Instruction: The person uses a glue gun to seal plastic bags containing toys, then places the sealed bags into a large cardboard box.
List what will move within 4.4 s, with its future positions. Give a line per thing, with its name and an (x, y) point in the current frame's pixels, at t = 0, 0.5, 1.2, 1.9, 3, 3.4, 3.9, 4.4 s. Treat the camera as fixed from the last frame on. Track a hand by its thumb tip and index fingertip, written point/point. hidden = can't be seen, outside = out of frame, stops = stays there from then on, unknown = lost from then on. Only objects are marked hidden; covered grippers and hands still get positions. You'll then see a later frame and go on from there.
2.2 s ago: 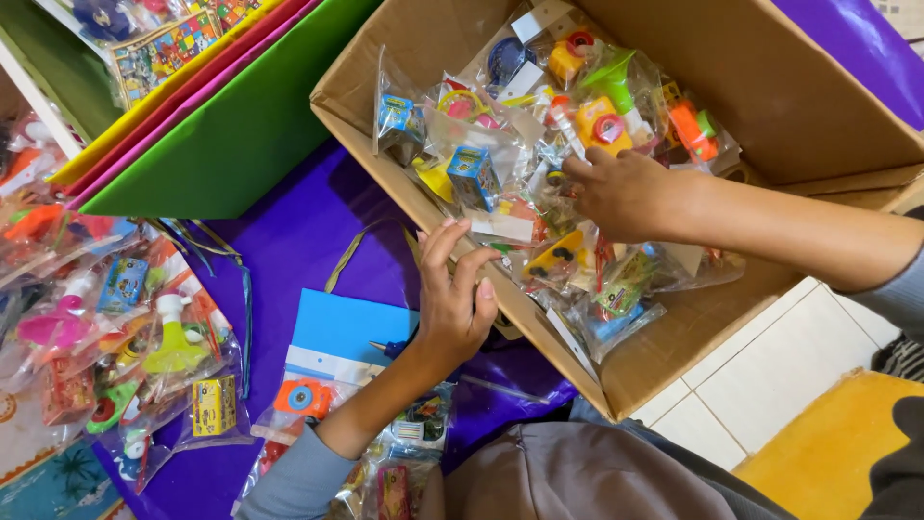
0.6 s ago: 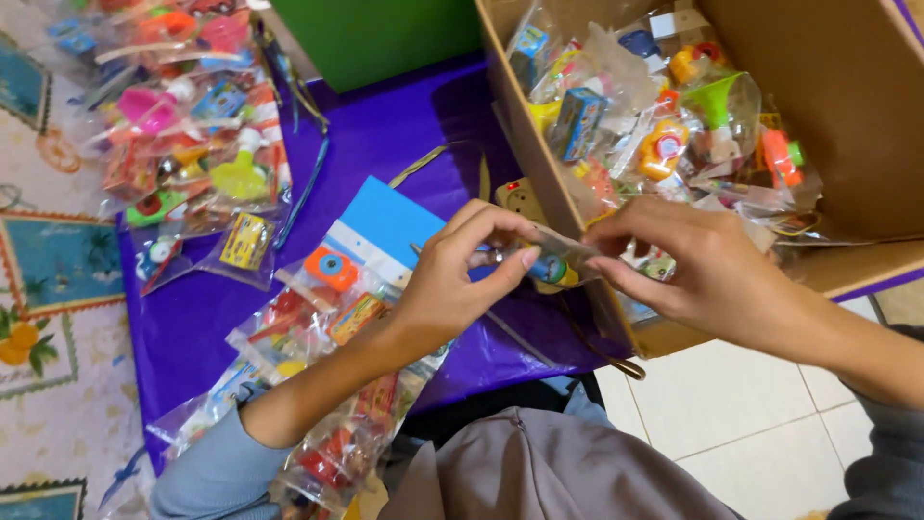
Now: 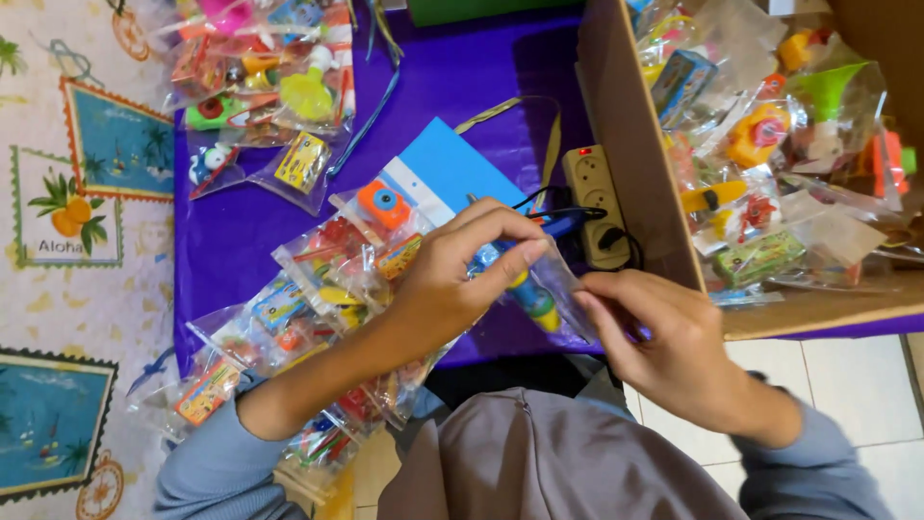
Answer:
clear bag with blue, green and yellow toy: (528, 289) (391, 239) (488, 273) (487, 272) (456, 272) (464, 276) (454, 278) (367, 261)
blue hot glue gun: (554, 227) (554, 227) (554, 227) (554, 227) (554, 227) (554, 227) (554, 227) (489, 209)
left hand: (537, 248)/(542, 249) (362, 157)/(381, 171) (480, 280)/(469, 269) (460, 299)/(488, 265) (452, 325)/(464, 251) (454, 331)/(473, 259) (456, 340)/(459, 269) (391, 198)/(398, 203)
right hand: (581, 299)/(578, 288) (540, 241)/(526, 234) (560, 243)/(541, 219) (536, 253)/(510, 215) (538, 243)/(503, 217) (555, 255)/(510, 226) (532, 267)/(499, 236) (513, 245)/(492, 202)

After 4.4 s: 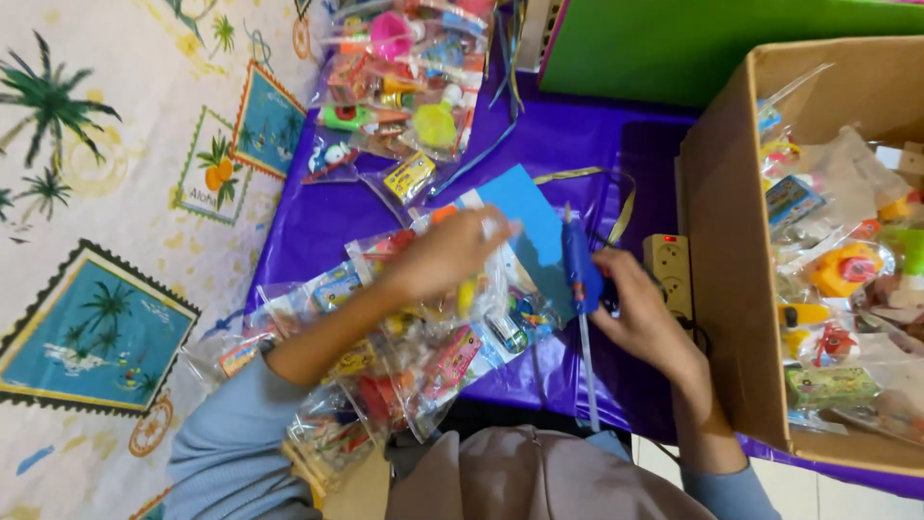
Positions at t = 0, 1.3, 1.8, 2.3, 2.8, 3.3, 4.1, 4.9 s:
clear bag with blue, green and yellow toy: (471, 282) (487, 232) stops
blue hot glue gun: (577, 264) (530, 202) (524, 201) stops
left hand: (516, 233)/(508, 237) (483, 213)/(472, 198) stops
right hand: (591, 303)/(584, 259) (519, 210)/(531, 218) (514, 211)/(527, 221) (516, 214)/(530, 222) stops

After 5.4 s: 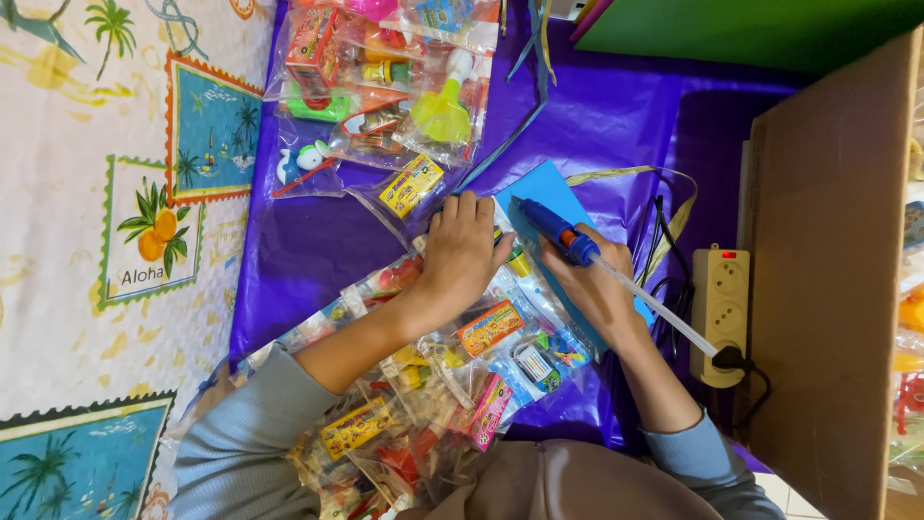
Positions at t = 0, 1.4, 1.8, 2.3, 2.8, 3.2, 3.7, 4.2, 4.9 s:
clear bag with blue, green and yellow toy: (515, 256) (510, 245) (511, 246) (514, 244) (515, 243) (519, 250) (524, 255) (530, 250) (523, 226)
blue hot glue gun: (557, 231) (593, 205) (595, 214) (598, 229) (621, 231) (613, 241) (604, 245) (618, 248) (610, 250)
left hand: (510, 236)/(485, 212) (512, 228)/(503, 199) (515, 225)/(509, 199) (517, 219)/(506, 197) (523, 216)/(503, 195) (533, 230)/(517, 205) (530, 238)/(516, 213) (539, 263)/(521, 219) (526, 213)/(508, 220)
right hand: (544, 244)/(567, 261) (567, 223)/(592, 253) (571, 224)/(584, 254) (570, 239)/(585, 259) (589, 231)/(595, 277) (586, 242)/(591, 290) (576, 253)/(586, 295) (580, 244)/(592, 298) (582, 252)/(587, 291)

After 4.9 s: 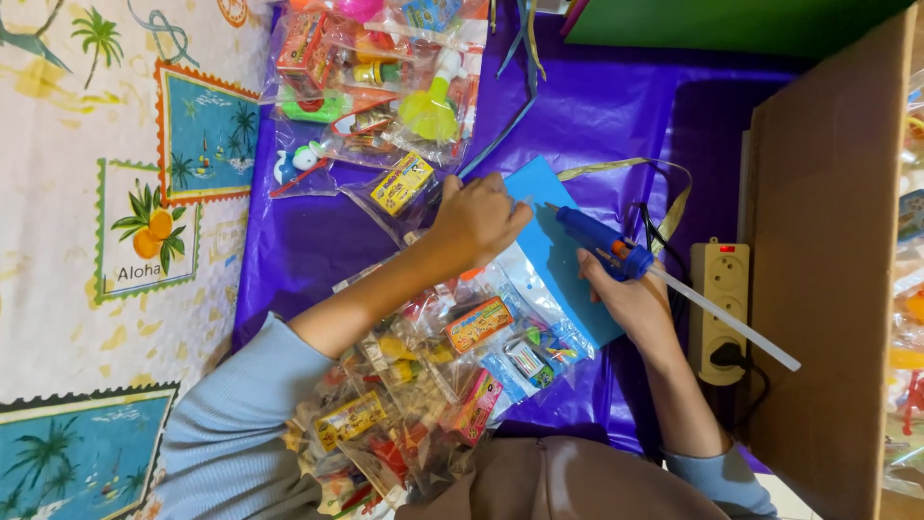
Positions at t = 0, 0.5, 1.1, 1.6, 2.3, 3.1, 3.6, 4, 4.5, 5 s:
clear bag with blue, green and yellow toy: (517, 220) (506, 221) (502, 214) (501, 215) (500, 216) (500, 217) (500, 217) (499, 219) (504, 234) (518, 232)
blue hot glue gun: (602, 243) (568, 239) (557, 231) (557, 231) (557, 234) (563, 242) (565, 244) (562, 220) (613, 222) (633, 212)
left hand: (520, 206)/(503, 214) (508, 195)/(498, 198) (504, 180)/(502, 196) (499, 187)/(499, 191) (520, 174)/(498, 196) (514, 176)/(496, 196) (517, 174)/(498, 192) (521, 174)/(498, 192) (518, 189)/(503, 210) (525, 244)/(510, 210)
right hand: (574, 244)/(580, 284) (546, 254)/(570, 265) (539, 242)/(568, 260) (539, 240)/(566, 260) (539, 239)/(566, 260) (544, 252)/(572, 271) (547, 253)/(576, 276) (552, 243)/(569, 246) (604, 246)/(629, 260) (613, 230)/(630, 255)

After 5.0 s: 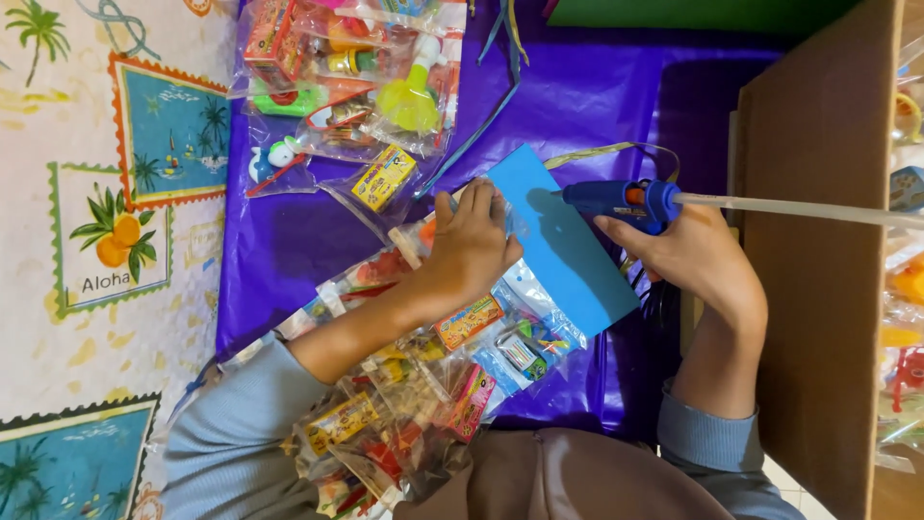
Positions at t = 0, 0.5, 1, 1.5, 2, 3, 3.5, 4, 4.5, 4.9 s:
clear bag with blue, green and yellow toy: (507, 225) (507, 227) (508, 228) (513, 230) (491, 215) (482, 208) (504, 218) (503, 228) stops
blue hot glue gun: (622, 202) (615, 207) (613, 211) (615, 224) (619, 229) (620, 236) (585, 247) (564, 243) stops
left hand: (514, 237)/(497, 203) (507, 245)/(499, 201) (512, 243)/(501, 199) (513, 248)/(503, 212) (523, 244)/(507, 214) (527, 235)/(509, 222) (515, 211)/(495, 219) stops
right hand: (602, 221)/(620, 246) (597, 229)/(628, 263) (593, 235)/(622, 266) (593, 245)/(620, 280) (591, 245)/(611, 279) (592, 246)/(605, 281) (563, 265)/(582, 280) (552, 254)/(573, 264) (541, 254)/(566, 265) (542, 252)/(568, 268)

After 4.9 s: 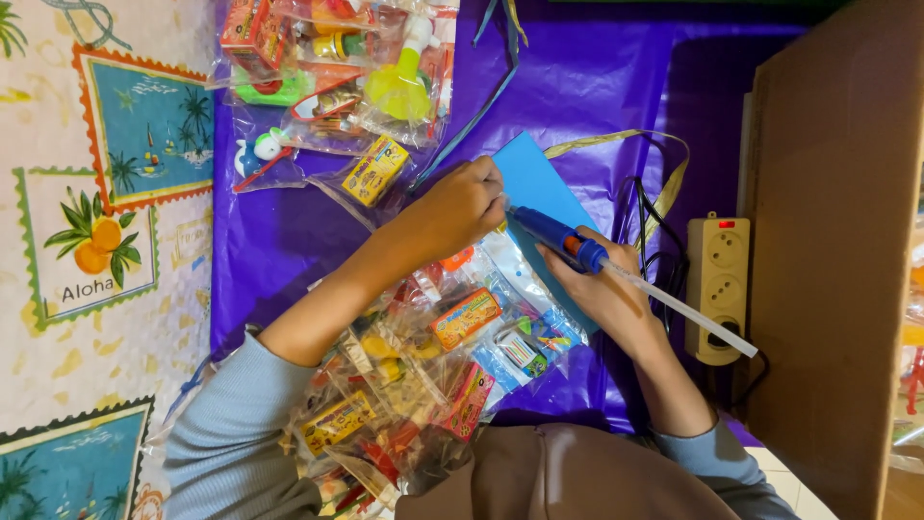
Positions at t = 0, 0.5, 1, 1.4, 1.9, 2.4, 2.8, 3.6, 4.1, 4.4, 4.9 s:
clear bag with blue, green and yellow toy: (500, 221) (501, 223) (500, 224) (499, 226) (502, 220) (483, 204) (481, 202) (474, 212) (475, 212) (474, 208) (495, 211)
blue hot glue gun: (559, 238) (562, 242) (564, 247) (566, 251) (604, 257) (624, 252) (624, 252) (631, 254) (631, 257) (630, 259) (600, 268)
left hand: (509, 204)/(497, 208) (504, 205)/(496, 209) (505, 205)/(493, 210) (505, 204)/(489, 210) (508, 221)/(496, 219) (502, 232)/(509, 216) (517, 249)/(512, 210) (520, 230)/(519, 228) (523, 224)/(522, 232) (518, 217)/(518, 226) (509, 222)/(507, 230)
right hand: (542, 248)/(569, 264) (547, 251)/(575, 265) (550, 259)/(575, 272) (547, 266)/(577, 283) (584, 279)/(616, 271) (604, 265)/(619, 271) (600, 266)/(641, 296) (605, 271)/(623, 276) (609, 272)/(622, 274) (615, 276)/(632, 279) (584, 278)/(610, 287)

